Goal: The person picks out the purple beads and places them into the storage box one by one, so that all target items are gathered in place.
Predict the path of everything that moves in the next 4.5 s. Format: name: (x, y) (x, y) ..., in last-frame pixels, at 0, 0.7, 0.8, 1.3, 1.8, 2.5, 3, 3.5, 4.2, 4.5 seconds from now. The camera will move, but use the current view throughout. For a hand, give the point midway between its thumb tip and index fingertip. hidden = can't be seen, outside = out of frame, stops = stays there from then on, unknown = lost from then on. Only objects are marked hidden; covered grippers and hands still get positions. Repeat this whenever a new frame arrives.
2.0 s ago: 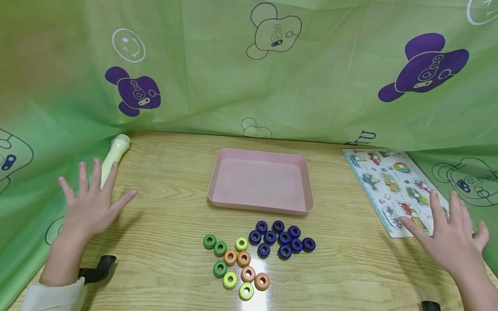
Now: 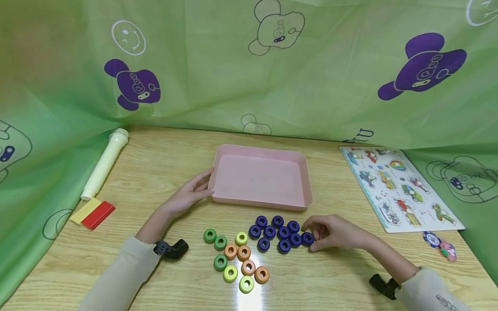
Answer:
purple ring bead: (307, 238) (310, 234) (307, 230) (274, 197) (251, 191) (234, 194) (223, 194) stops
right hand: (312, 240) (316, 237) (314, 233) (280, 201) (257, 195) (241, 195) (232, 194) (235, 193) (290, 200) (304, 222)

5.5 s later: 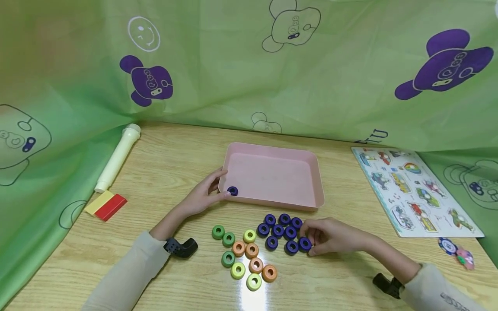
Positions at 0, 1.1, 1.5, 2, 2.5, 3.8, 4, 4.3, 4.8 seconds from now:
purple ring bead: (304, 244) (271, 188) (263, 191) (255, 192) (243, 192) (239, 192) stops
right hand: (311, 247) (278, 192) (269, 193) (262, 193) (250, 192) (290, 199) (302, 211) (309, 224) (301, 225)

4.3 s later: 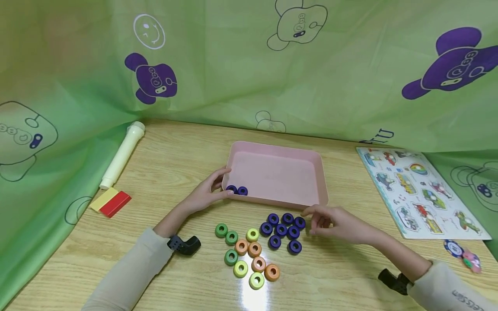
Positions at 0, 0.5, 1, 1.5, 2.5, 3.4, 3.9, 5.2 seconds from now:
purple ring bead: (299, 223) (299, 222) (302, 227) (296, 215) (268, 193) (253, 193) stops
right hand: (313, 224) (305, 225) (306, 231) (301, 218) (274, 195) (260, 193) (264, 191) (301, 237)

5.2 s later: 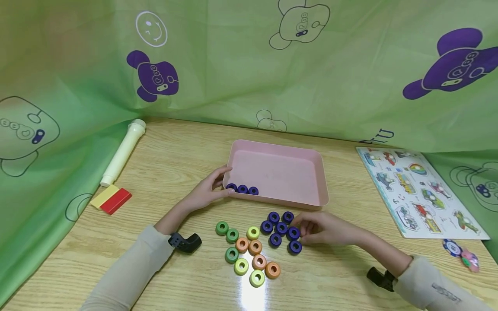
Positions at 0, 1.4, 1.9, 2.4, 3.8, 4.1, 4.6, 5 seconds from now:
purple ring bead: (293, 233) (290, 204) (273, 189) (267, 191) stops
right hand: (302, 235) (297, 208) (280, 192) (275, 193) (299, 213) (297, 219) (296, 225) (293, 229)

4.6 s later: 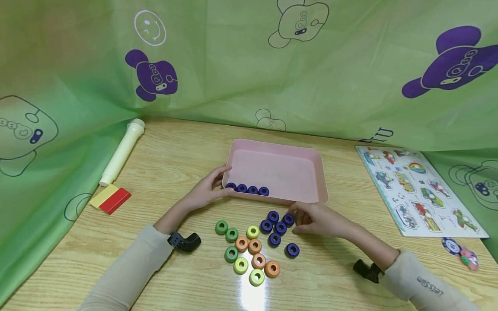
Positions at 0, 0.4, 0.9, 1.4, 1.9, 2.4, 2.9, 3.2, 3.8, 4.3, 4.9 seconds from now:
purple ring bead: (288, 219) (289, 224) (291, 213) (291, 182) (282, 188) (278, 192) (275, 192) stops
right hand: (296, 224) (293, 228) (296, 218) (298, 187) (288, 191) (283, 194) (281, 194) (283, 194) (293, 189) (306, 212) (299, 248)

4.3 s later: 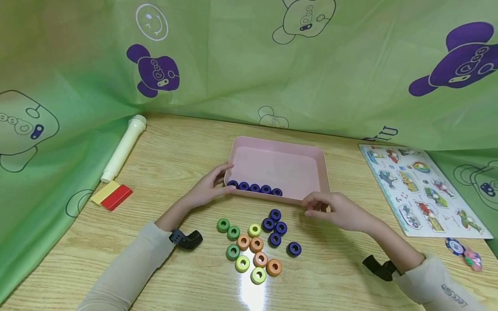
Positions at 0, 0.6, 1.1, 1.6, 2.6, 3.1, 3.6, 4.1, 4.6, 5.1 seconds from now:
purple ring bead: (294, 249) (294, 249) (293, 250) (296, 246) (296, 186) (290, 193) stops
right hand: (309, 211) (302, 247) (299, 253) (303, 250) (303, 189) (297, 195) (295, 194) (305, 192) (292, 224) (288, 233)

